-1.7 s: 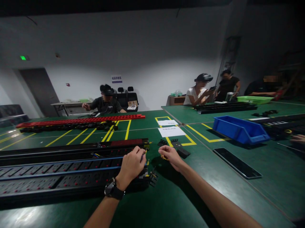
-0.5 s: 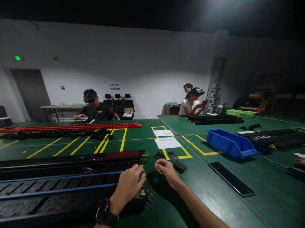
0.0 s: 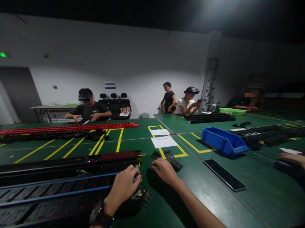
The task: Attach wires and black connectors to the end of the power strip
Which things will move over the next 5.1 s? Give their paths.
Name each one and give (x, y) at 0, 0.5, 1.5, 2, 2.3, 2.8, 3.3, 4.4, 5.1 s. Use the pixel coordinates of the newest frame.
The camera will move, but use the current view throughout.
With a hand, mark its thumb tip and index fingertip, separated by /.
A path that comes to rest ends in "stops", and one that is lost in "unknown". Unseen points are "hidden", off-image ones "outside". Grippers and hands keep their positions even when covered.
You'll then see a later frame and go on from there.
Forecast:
left hand: (138, 175)/(139, 178) (138, 173)/(138, 176) (137, 173)/(137, 174) (136, 173)/(136, 173) (139, 166)/(137, 169) (140, 168)/(136, 173) (138, 167)/(134, 172) (144, 170)/(144, 170) (140, 169)/(140, 169)
right hand: (156, 164)/(153, 164) (169, 167)/(166, 166) (168, 165)/(166, 165) (165, 172)/(164, 171) (169, 168)/(165, 169) (174, 161)/(171, 162) (170, 164)/(168, 165) (152, 162)/(148, 162) (152, 161)/(151, 161)

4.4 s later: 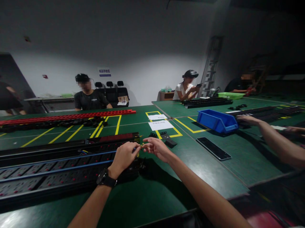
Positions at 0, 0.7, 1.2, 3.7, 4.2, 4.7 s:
flat black plastic cover: (170, 142) (170, 142) (170, 142) (171, 140) (169, 142) (165, 134)
right hand: (147, 141)/(144, 141) (148, 140)/(146, 141) (147, 143)/(147, 144) (175, 140)/(174, 139) (173, 138)/(170, 137) (170, 135)/(169, 131)

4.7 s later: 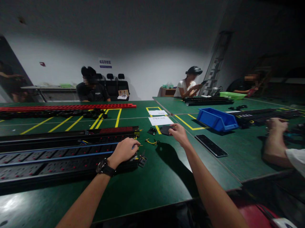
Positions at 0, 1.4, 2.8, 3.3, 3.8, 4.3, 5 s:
flat black plastic cover: (165, 129) (143, 148) (140, 150) stops
right hand: (170, 130)/(169, 127) (144, 142)/(140, 145) (145, 137)/(139, 141) stops

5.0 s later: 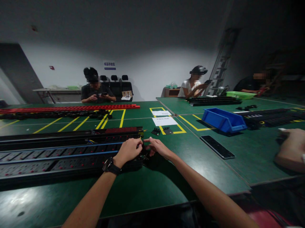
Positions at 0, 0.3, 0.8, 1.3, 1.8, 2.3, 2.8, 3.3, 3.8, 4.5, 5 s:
left hand: (140, 145)/(142, 146) (140, 145)/(142, 146) (140, 145)/(142, 146) (140, 143)/(142, 146) (140, 143)/(142, 145) (140, 143)/(141, 145) (142, 141)/(143, 138) (145, 144)/(147, 140) (142, 142)/(145, 139) (142, 140)/(142, 139) (139, 141)/(139, 141)
right hand: (149, 138)/(143, 141) (149, 138)/(143, 141) (148, 138)/(143, 142) (162, 134)/(161, 137) (163, 142)/(159, 138) (162, 143)/(159, 143) (156, 132)/(156, 137) (146, 139)/(146, 147) (159, 130)/(157, 138) (157, 134)/(156, 138) (156, 135)/(156, 139)

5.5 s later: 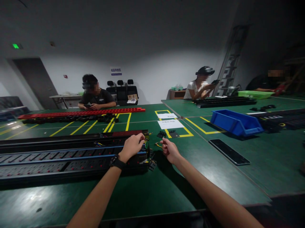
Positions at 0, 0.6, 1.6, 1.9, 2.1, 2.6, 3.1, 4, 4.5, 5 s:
short yellow wire: (159, 145) (158, 144) (159, 144) (158, 144) (158, 144) (158, 144) (158, 144) (158, 144) (150, 141) (147, 141)
right hand: (161, 138)/(162, 142) (161, 138)/(161, 142) (160, 138)/(160, 143) (160, 138)/(160, 143) (161, 139)/(160, 143) (160, 139)/(159, 143) (159, 139)/(158, 144) (159, 139)/(158, 144) (153, 140)/(151, 140) (151, 141)/(145, 140)

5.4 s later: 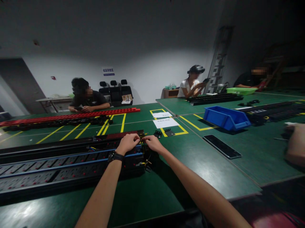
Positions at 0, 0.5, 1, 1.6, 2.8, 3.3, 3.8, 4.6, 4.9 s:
right hand: (146, 141)/(140, 141) (148, 144)/(139, 139) (148, 143)/(140, 140) (148, 142)/(140, 139) (153, 140)/(151, 139) (161, 138)/(160, 139) (164, 134)/(160, 131) (171, 134)/(168, 129) (171, 133)/(170, 131)

